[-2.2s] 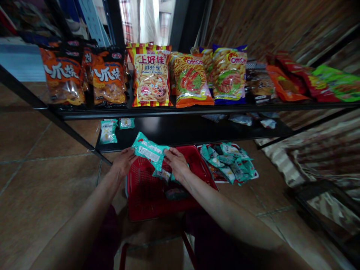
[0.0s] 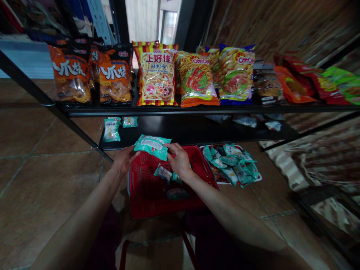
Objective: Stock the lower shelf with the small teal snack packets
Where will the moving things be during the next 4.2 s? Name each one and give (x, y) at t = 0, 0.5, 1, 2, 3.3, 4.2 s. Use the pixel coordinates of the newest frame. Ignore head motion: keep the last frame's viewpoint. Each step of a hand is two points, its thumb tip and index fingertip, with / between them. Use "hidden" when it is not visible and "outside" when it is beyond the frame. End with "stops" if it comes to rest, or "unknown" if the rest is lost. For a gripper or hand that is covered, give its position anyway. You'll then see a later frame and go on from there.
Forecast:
small teal snack packet: (152, 146) (151, 149) (157, 146) (156, 142) (144, 142) (147, 147)
right hand: (167, 153)/(161, 146) (167, 150)/(163, 149) (171, 146)/(168, 147) (168, 143)/(170, 145) (153, 146)/(155, 145) (151, 142)/(154, 140)

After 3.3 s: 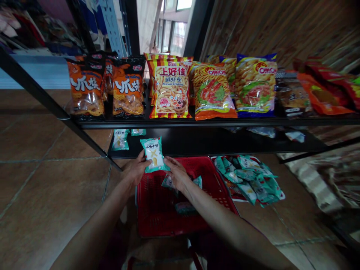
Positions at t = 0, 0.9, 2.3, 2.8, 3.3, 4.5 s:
small teal snack packet: (154, 154) (156, 160) (141, 137) (138, 135) stops
left hand: (154, 161)/(149, 149) (154, 166)/(153, 159) (138, 139)/(135, 136) (138, 140)/(135, 132) stops
right hand: (164, 159)/(166, 158) (162, 156)/(164, 153) (145, 136)/(147, 133) unknown

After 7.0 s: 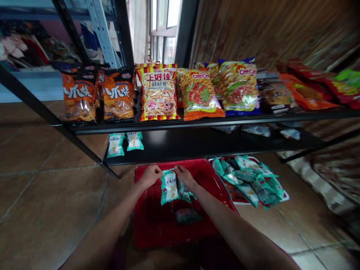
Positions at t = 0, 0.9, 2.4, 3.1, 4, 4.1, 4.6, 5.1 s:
small teal snack packet: (169, 186) (166, 161) (169, 161) (154, 154) (154, 155) (153, 155) (155, 158) (157, 159)
left hand: (161, 174)/(161, 175) (159, 150)/(157, 153) (171, 159)/(169, 155) (154, 152)/(152, 151) (154, 152)/(153, 150) (153, 153)/(152, 150) (153, 154)/(156, 152) (152, 156)/(145, 152)

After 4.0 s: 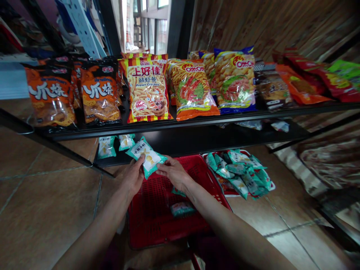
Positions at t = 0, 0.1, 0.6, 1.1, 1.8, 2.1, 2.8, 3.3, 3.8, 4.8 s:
small teal snack packet: (146, 157) (146, 156) (148, 159) (150, 161) (152, 158) (153, 160) (148, 161) (143, 159) stops
left hand: (145, 155)/(144, 152) (144, 155)/(144, 152) (144, 156)/(148, 154) (144, 158)/(136, 153) (145, 157)/(143, 155) (145, 158)/(144, 156) (142, 153)/(144, 156) (133, 154)/(135, 156) (130, 154)/(133, 154) (134, 153)/(135, 152)
right hand: (156, 165)/(158, 160) (157, 165)/(158, 161) (155, 164)/(162, 166) (156, 164)/(162, 166) (157, 164)/(155, 163) (158, 163)/(155, 163) (153, 179)/(147, 176) (153, 179)/(142, 172) (159, 163)/(163, 162) (151, 174)/(156, 173)

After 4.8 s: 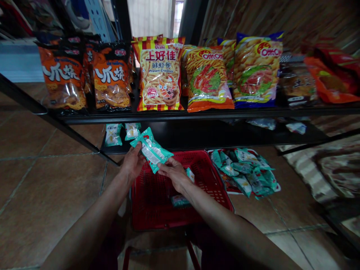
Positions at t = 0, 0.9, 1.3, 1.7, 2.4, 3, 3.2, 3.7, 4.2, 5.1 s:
small teal snack packet: (151, 150) (156, 168) (168, 155) (167, 154) (165, 152) (162, 148) (161, 148) (161, 144) (165, 147) (149, 154)
left hand: (141, 143)/(143, 142) (156, 153)/(157, 151) (157, 157)/(160, 158) (165, 167)/(163, 165) (165, 167)/(162, 164) (162, 162)/(158, 161) (161, 162)/(158, 161) (153, 161)/(152, 159) (156, 166)/(161, 155) (144, 159)/(144, 158)
right hand: (157, 163)/(162, 164) (166, 150)/(165, 151) (178, 144)/(180, 145) (180, 144)/(182, 145) (181, 142)/(182, 143) (172, 148)/(179, 143) (171, 149)/(174, 146) (171, 147)/(165, 149) (164, 153)/(161, 150) (152, 160)/(154, 153)

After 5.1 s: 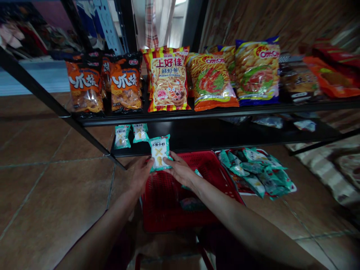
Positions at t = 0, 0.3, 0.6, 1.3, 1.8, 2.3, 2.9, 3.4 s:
small teal snack packet: (160, 153) (161, 158) (164, 156) (162, 160) (176, 156) (176, 150) (161, 140) (162, 130)
left hand: (155, 158)/(155, 157) (157, 161)/(156, 159) (158, 161)/(160, 160) (160, 166)/(160, 163) (174, 161)/(177, 158) (173, 154)/(176, 152) (160, 143)/(158, 142) (162, 136)/(157, 130)
right hand: (163, 158)/(164, 152) (165, 162)/(164, 157) (166, 161)/(166, 155) (166, 170)/(165, 162) (179, 166)/(178, 158) (177, 159)/(177, 151) (163, 149)/(163, 142) (165, 137)/(165, 130)

